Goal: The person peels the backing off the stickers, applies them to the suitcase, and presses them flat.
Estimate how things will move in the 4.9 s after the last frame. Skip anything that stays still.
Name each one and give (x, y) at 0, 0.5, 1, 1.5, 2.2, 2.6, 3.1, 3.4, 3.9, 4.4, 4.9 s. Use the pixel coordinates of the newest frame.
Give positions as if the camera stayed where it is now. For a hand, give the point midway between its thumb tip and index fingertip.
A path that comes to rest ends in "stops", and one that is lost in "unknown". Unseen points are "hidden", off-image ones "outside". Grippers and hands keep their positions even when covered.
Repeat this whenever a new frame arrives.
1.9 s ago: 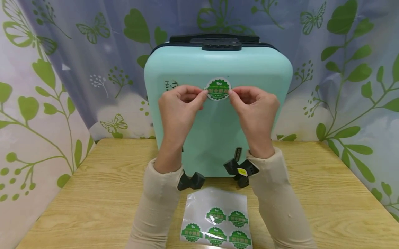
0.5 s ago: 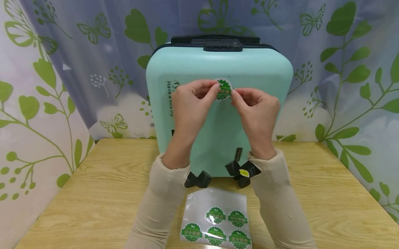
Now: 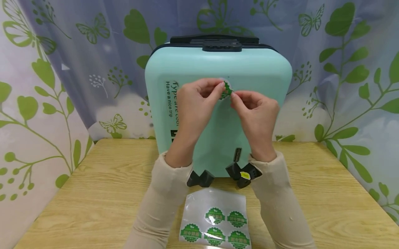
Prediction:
left hand: (224, 86) (229, 89) (232, 96) (227, 106) (220, 143) (216, 166) (206, 181) (204, 185) (202, 184) (205, 187) (206, 196)
right hand: (230, 96) (231, 100) (236, 109) (238, 123) (233, 156) (227, 174) (224, 189) (223, 193) (222, 200) (222, 202) (221, 205)

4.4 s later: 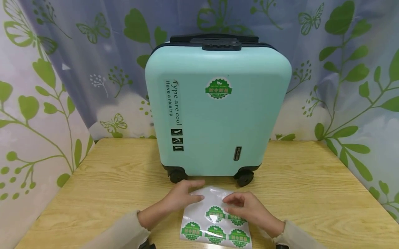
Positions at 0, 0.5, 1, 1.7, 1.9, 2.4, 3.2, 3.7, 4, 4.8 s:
round green sticker: (216, 214) (216, 214) (216, 214) (220, 217) (222, 218) (220, 215) (221, 208) stops
white backing sheet with green stickers: (216, 216) (218, 218) (219, 219) (221, 220) (223, 221) (220, 219) (221, 213) stops
left hand: (205, 186) (206, 194) (210, 202) (209, 198) (212, 200) (212, 194) (212, 189) stops

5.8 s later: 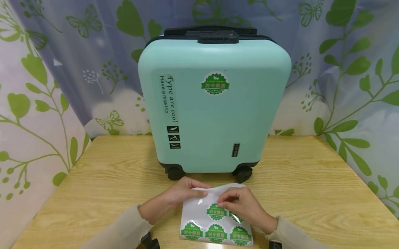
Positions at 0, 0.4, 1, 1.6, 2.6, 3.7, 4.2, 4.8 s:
round green sticker: (216, 212) (216, 213) (218, 213) (219, 212) (220, 211) (222, 210) (224, 210) (224, 205)
right hand: (217, 199) (217, 200) (218, 200) (219, 200) (223, 200) (225, 201) (226, 198) (226, 194)

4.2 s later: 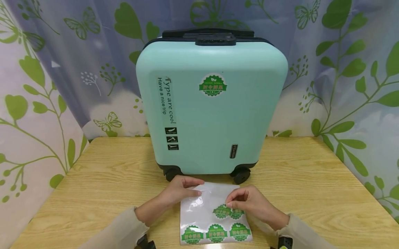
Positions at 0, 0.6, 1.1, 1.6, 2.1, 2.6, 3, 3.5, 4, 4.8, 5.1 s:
round green sticker: (223, 211) (223, 206) (223, 191) (223, 177) (221, 168) (220, 160) (222, 156) (222, 153) (222, 150) (219, 142) (215, 135)
left hand: (203, 185) (201, 184) (200, 178) (203, 168) (204, 160) (208, 158) (210, 155) (211, 150) (210, 147) (208, 143) (204, 137)
right hand: (224, 199) (224, 195) (225, 180) (225, 168) (223, 158) (223, 151) (225, 147) (224, 144) (224, 141) (230, 134) (233, 132)

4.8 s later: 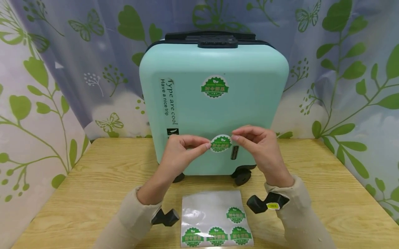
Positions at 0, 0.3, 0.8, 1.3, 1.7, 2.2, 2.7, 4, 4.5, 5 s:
round green sticker: (221, 143) (216, 136) (216, 125) (216, 125) (215, 123) (215, 117) (213, 114) stops
left hand: (210, 144) (205, 138) (203, 128) (204, 127) (204, 124) (204, 119) (202, 116) (204, 114) stops
right hand: (231, 135) (234, 133) (229, 130) (226, 128) (225, 125) (224, 121) (223, 117) stops

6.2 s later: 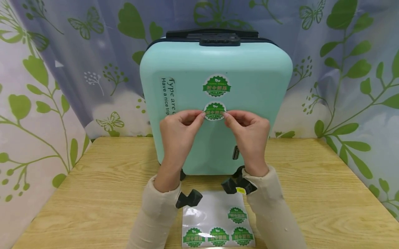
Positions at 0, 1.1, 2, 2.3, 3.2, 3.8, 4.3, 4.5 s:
left hand: (205, 113) (204, 114) (208, 110) (213, 108) (220, 106) (224, 109) (228, 115) (227, 119)
right hand: (224, 114) (223, 114) (224, 115) (224, 115) (225, 115) (225, 118) (234, 134) (232, 144)

